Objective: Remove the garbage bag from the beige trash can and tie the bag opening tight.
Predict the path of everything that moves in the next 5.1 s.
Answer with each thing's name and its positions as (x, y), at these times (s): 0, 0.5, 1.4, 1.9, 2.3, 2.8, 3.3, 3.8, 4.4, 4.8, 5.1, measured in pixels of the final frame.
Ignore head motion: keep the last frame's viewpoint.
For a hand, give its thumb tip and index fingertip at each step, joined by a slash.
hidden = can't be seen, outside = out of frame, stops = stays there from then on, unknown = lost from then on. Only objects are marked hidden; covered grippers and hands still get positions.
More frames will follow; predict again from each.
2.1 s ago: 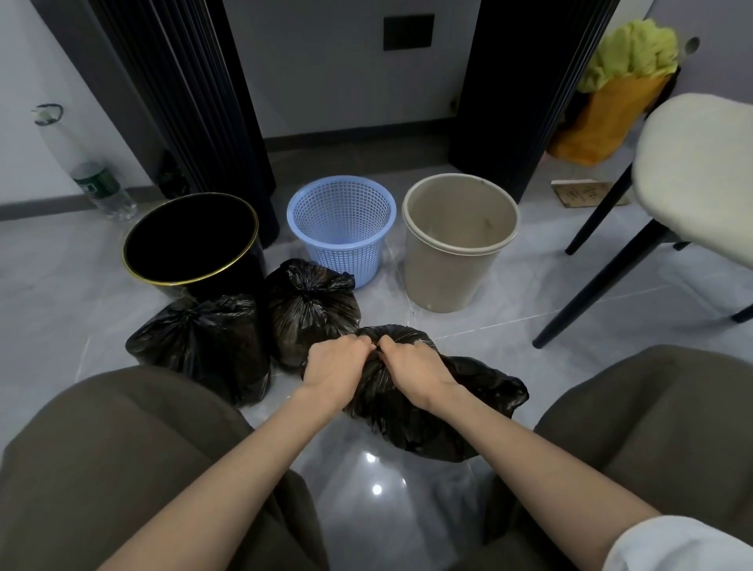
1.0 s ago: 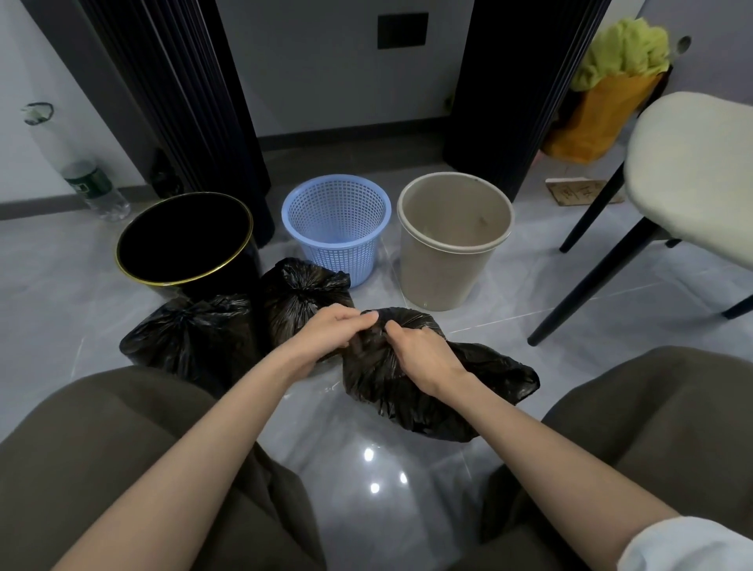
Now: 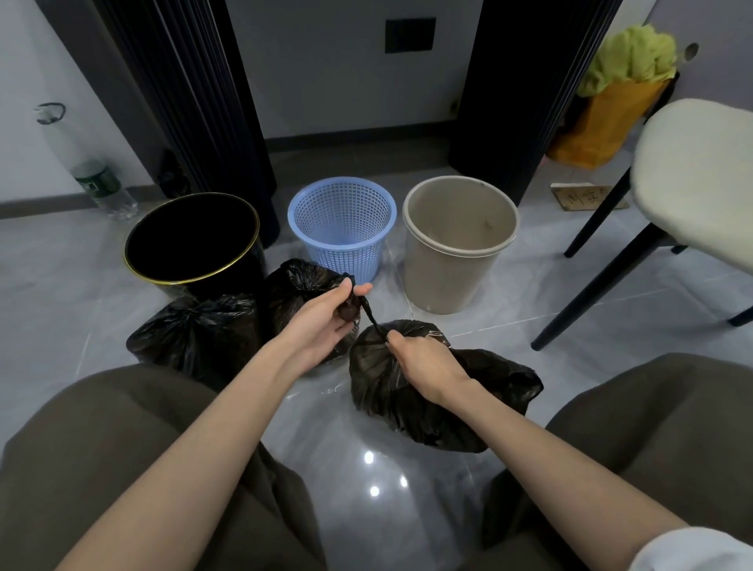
black garbage bag with reddish contents: (424, 391) (397, 419) (409, 425) (400, 433) (390, 415) (380, 407) (383, 412) (384, 412) (374, 417) (395, 414) (371, 419)
left hand: (354, 280)/(372, 292) (369, 318)/(386, 327) (426, 431)/(429, 352) (434, 387)/(426, 379) (417, 372)/(407, 370) (410, 363)/(410, 364) (407, 358)/(408, 374) (410, 361)/(406, 375) (400, 368)/(398, 382) (412, 370)/(409, 381) (407, 370)/(403, 385)
right hand: (404, 350)/(397, 348) (378, 399)/(377, 354) (441, 378)/(441, 388) (415, 346)/(424, 358) (437, 343)/(430, 358) (408, 372)/(425, 386) (426, 347)/(404, 347) (419, 354)/(428, 378) (420, 349)/(435, 376) (432, 365)/(441, 382) (416, 358)/(423, 372)

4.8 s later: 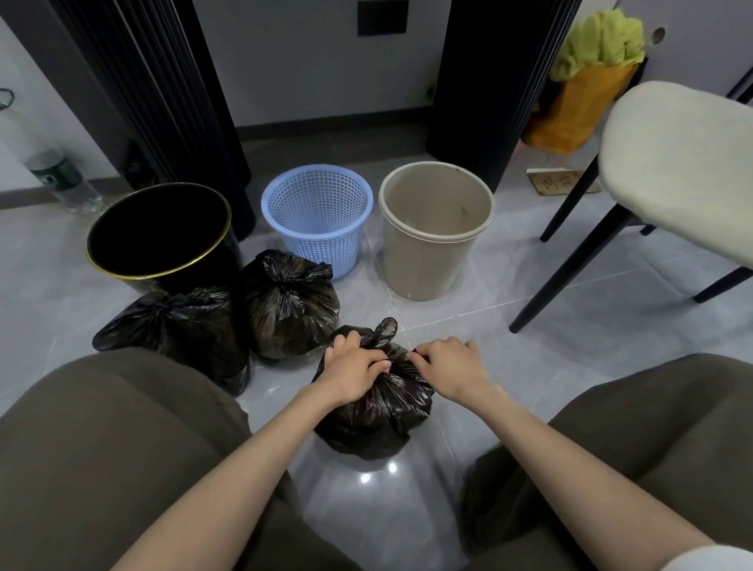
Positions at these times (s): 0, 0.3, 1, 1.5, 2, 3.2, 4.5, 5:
black garbage bag with reddish contents: (374, 400) (350, 406) (386, 413) (390, 416) (397, 415) (399, 420) (402, 418) (394, 403)
left hand: (389, 357)/(388, 367) (385, 357)/(382, 372) (375, 361)/(394, 363) (359, 349)/(350, 310) (376, 348)/(372, 351) (398, 360)/(389, 338) (390, 385)/(401, 381) (329, 368)/(336, 372)
right hand: (410, 350)/(419, 367) (392, 344)/(400, 357) (412, 357)/(404, 345) (424, 349)/(428, 343) (411, 346)/(405, 346) (409, 367)/(401, 373) (401, 360)/(397, 371) (447, 362)/(436, 369)

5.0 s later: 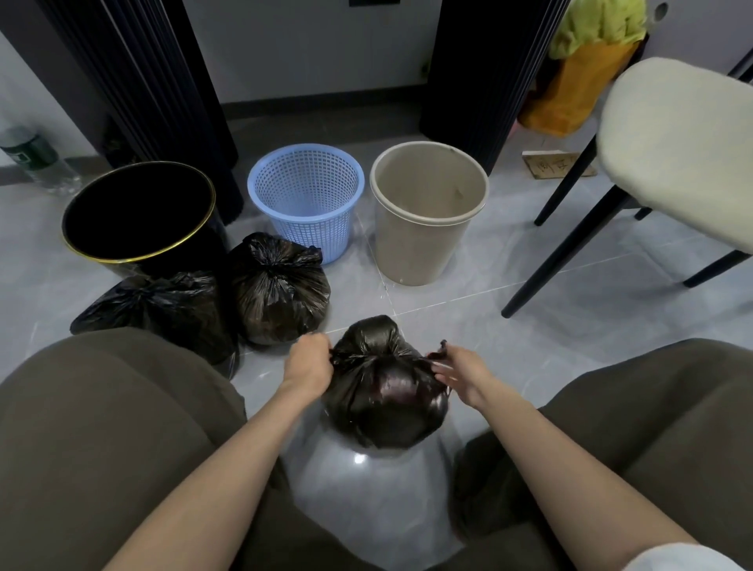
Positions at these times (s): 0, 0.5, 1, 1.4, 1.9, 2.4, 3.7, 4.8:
black garbage bag with reddish contents: (385, 389) (393, 387) (393, 409) (383, 404) (377, 402) (378, 402) (384, 417) (395, 399)
left hand: (319, 354)/(326, 358) (362, 337)/(373, 340) (358, 343)/(357, 346) (393, 379)/(395, 369) (370, 357)/(380, 368) (351, 349)/(360, 359) (391, 361)/(369, 350) (365, 420)/(360, 423)
right hand: (438, 348)/(427, 355) (428, 339)/(425, 346) (441, 350)/(437, 356) (409, 336)/(404, 349) (399, 366)/(399, 359) (373, 377)/(371, 378) (381, 377)/(391, 399) (391, 381)/(403, 379)

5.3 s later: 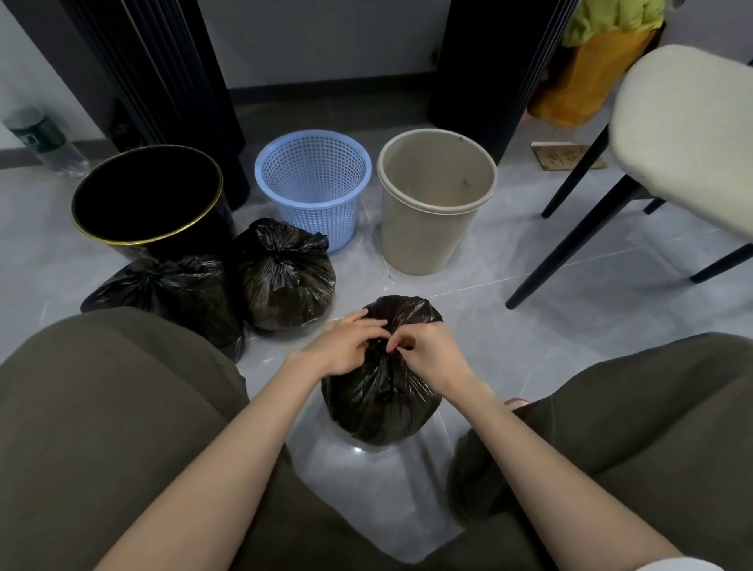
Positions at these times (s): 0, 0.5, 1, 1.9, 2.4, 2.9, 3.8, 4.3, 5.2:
black garbage bag with reddish contents: (382, 377) (376, 370) (376, 399) (372, 407) (374, 405) (374, 404) (373, 406) (371, 403) (397, 366)
left hand: (359, 342)/(393, 331) (374, 336)/(382, 347) (378, 358)/(380, 351) (377, 377)/(376, 380) (371, 384)/(380, 377) (356, 388)/(371, 385) (370, 383)/(367, 389) (369, 381)/(363, 384) (352, 347)/(353, 339)
right hand: (403, 347)/(387, 349) (396, 345)/(388, 334) (383, 353)/(384, 347) (388, 386)/(385, 376) (387, 375)/(390, 370) (403, 372)/(407, 375) (390, 378)/(394, 387) (398, 352)/(403, 386) (399, 342)/(393, 337)

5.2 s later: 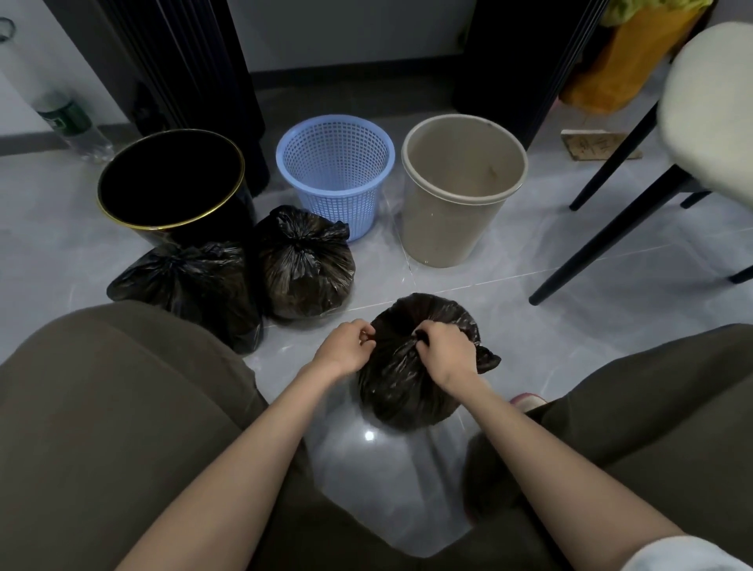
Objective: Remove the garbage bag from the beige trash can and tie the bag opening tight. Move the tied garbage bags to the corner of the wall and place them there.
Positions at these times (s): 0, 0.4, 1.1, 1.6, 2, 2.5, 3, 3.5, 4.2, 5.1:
black garbage bag with reddish contents: (416, 360) (422, 300) (408, 294) stops
lumpy black garbage bag: (191, 287) (191, 287) (191, 287) (191, 287) (191, 287) (191, 287) (187, 287) (84, 244) hidden hidden
round black garbage bag: (305, 263) (305, 263) (305, 263) (305, 263) (305, 263) (295, 259) (290, 258) (254, 229) hidden hidden
left hand: (372, 339)/(372, 331) (374, 306)/(374, 288) (322, 204)/(326, 182) (165, 177)/(176, 160) (153, 253)/(158, 234) (175, 261)/(177, 241) (165, 276)/(170, 263) (27, 219)/(55, 214) unknown
right hand: (421, 336)/(414, 330) (426, 289)/(423, 284) (377, 215)/(366, 203) (284, 178)/(273, 176) (286, 229)/(275, 217) (302, 249)/(290, 231) (288, 241)/(284, 237) (247, 181)/(241, 180) unknown

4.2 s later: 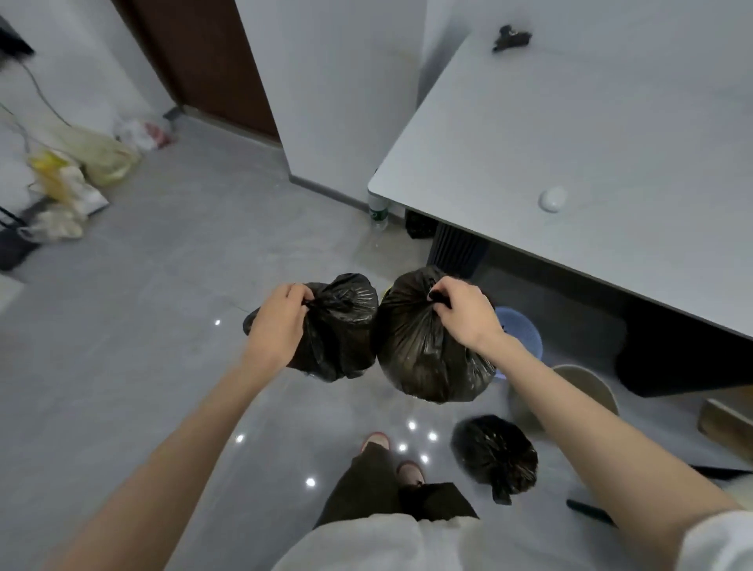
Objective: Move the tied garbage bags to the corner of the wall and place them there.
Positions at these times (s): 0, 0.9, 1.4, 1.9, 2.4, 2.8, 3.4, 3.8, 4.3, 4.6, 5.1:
lumpy black garbage bag: (324, 327) (111, 227) (146, 144) (209, 106) (257, 134) (276, 170) (290, 183) stops
round black garbage bag: (432, 337) (221, 220) (225, 164) (265, 123) (293, 155) (312, 181) (318, 201) stops
left hand: (299, 303)/(307, 293) (60, 177)/(75, 172) (110, 96)/(120, 96) (184, 69)/(192, 70) (242, 104)/(248, 106) (264, 147)/(269, 148) (281, 162)/(285, 163) (273, 143)/(279, 140) (251, 63)/(258, 64) (231, 41)/(241, 41) (179, 9)/(195, 11)
right hand: (437, 303)/(432, 296) (214, 178)/(203, 177) (219, 123)/(210, 121) (262, 100)/(257, 102) (293, 134)/(292, 135) (312, 168)/(310, 169) (317, 188)/(318, 190) (306, 157)/(310, 160) (274, 81)/(275, 84) (257, 64)/(260, 67) (205, 45)/(213, 48)

